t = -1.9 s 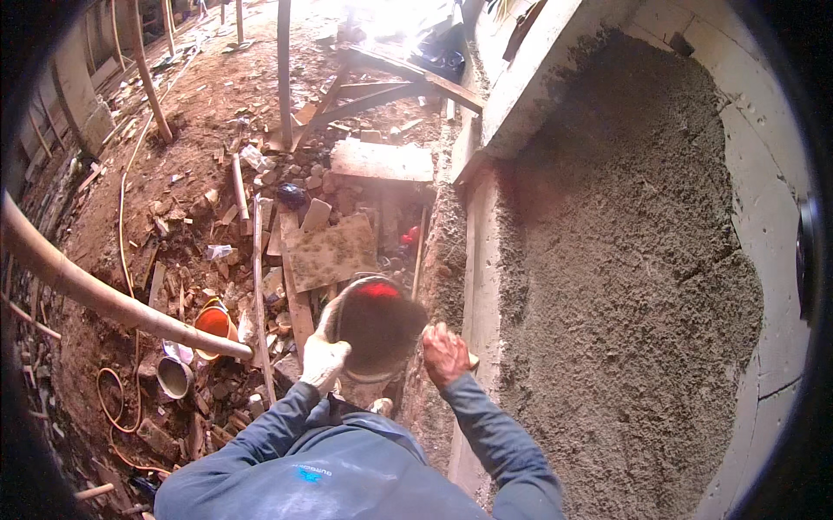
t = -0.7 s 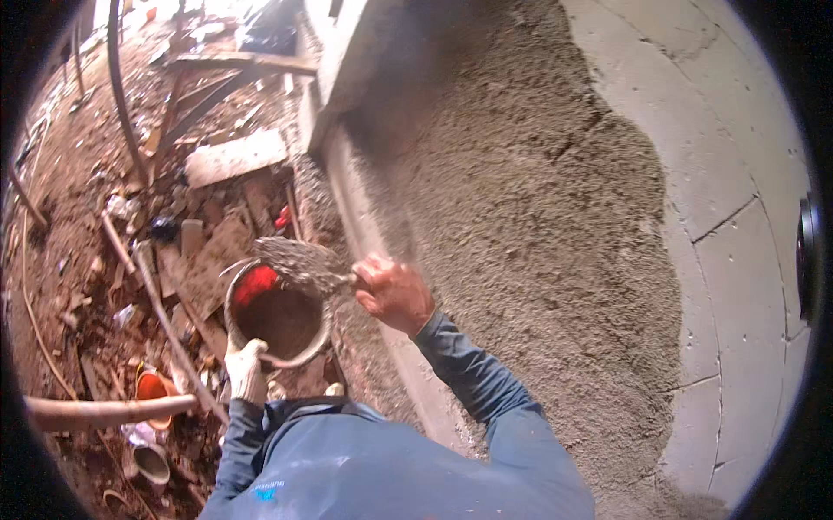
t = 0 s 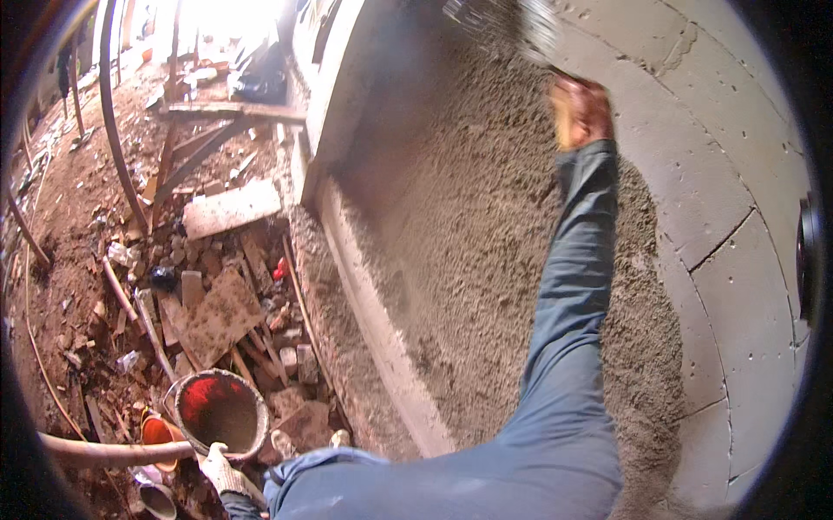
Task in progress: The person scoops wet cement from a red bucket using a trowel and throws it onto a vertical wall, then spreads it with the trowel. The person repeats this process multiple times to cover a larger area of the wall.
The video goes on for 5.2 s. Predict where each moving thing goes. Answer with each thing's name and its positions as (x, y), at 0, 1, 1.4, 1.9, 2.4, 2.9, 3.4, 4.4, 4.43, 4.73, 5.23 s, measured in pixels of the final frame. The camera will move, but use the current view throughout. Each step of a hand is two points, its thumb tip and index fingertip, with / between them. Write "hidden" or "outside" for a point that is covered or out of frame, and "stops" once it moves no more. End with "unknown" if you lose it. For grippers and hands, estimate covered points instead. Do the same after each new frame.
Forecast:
red cement bucket: (221, 415) (279, 355) (275, 371) (267, 362) (233, 394) (243, 391) (293, 375) (239, 350) (237, 352) (215, 373) (209, 403)
wooden-handled metal trowel: (544, 49) (322, 360) (303, 394) (286, 292) (569, 123) (329, 379) (330, 372) (246, 243) (237, 220) outside (420, 238)
left hand: (220, 448)/(199, 433) (254, 380)/(247, 346) (248, 392)/(240, 353) (248, 393)/(237, 365) (221, 420)/(216, 418) (224, 420)/(213, 388) (268, 394)/(263, 356) (223, 380)/(214, 361) (222, 381)/(213, 365) (211, 409)/(204, 406) (200, 427)/(191, 421)
right hand: (565, 63)/(555, 64) (331, 367)/(334, 355) (313, 401)/(318, 390) (344, 306)/(344, 286) (585, 156)/(582, 154) (353, 415)/(345, 391) (343, 389)/(345, 379) (303, 245)/(306, 221) (301, 216)/(307, 193) (399, 2)/outside (446, 258)/(436, 247)

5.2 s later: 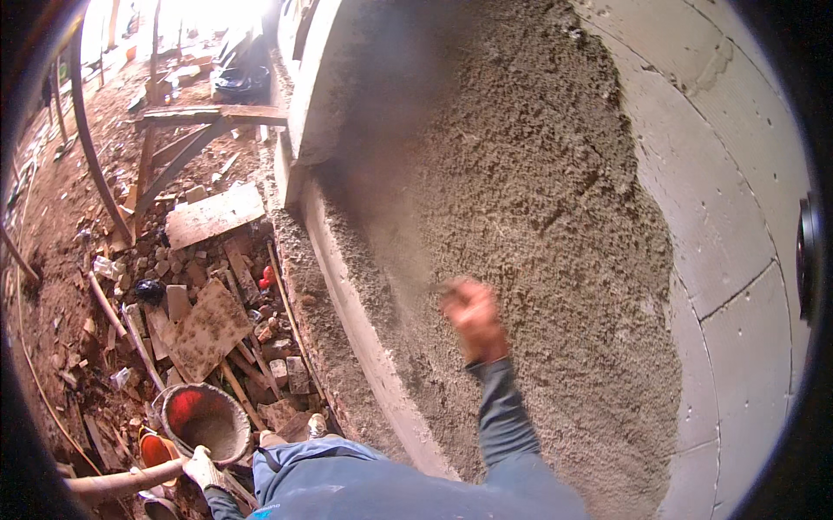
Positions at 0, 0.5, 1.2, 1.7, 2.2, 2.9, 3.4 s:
red cement bucket: (206, 424) (278, 367) (357, 429) (417, 467) (435, 475) (376, 399) (389, 425)
wooden-handled metal trowel: (419, 276) (298, 370) (384, 414) (383, 461) (424, 487) hidden (391, 443)
left hand: (198, 447)/(189, 442) (250, 393)/(248, 359) (318, 426)/(335, 407) (380, 453)/(390, 445) (402, 463)/(414, 456) (357, 395)/(367, 384) (360, 414)/(370, 404)
right hand: (447, 299)/(437, 286) (307, 386)/(312, 382) (369, 430)/(375, 423) (376, 473)/(374, 472) (404, 511)/(399, 507) unknown

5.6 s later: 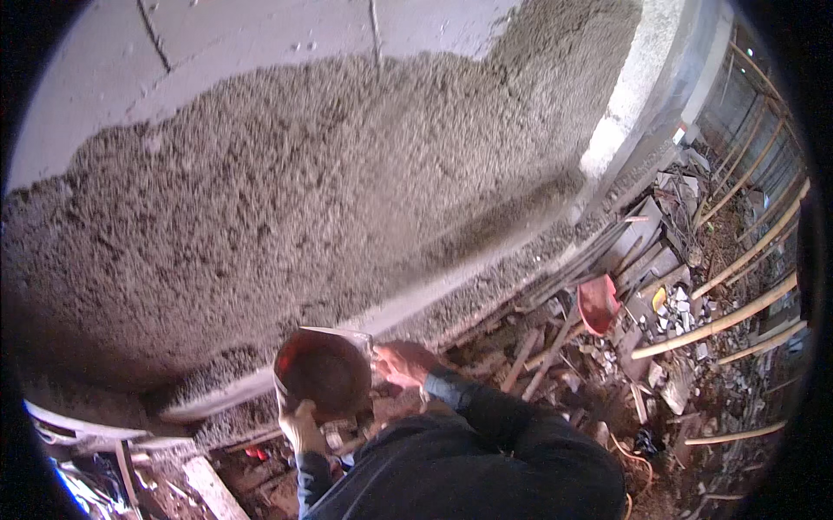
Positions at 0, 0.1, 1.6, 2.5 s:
red cement bucket: (323, 374) (320, 379) (324, 335) (404, 331)
wooden-handled metal trowel: (346, 342) (339, 346) hidden (424, 327)
left hand: (310, 408)/(298, 389) (310, 406)/(297, 386) (332, 344)/(314, 326) (378, 365)/(364, 346)
right hand: (366, 370)/(370, 362) (371, 370)/(376, 364) (716, 35)/(718, 47) (436, 342)/(441, 339)

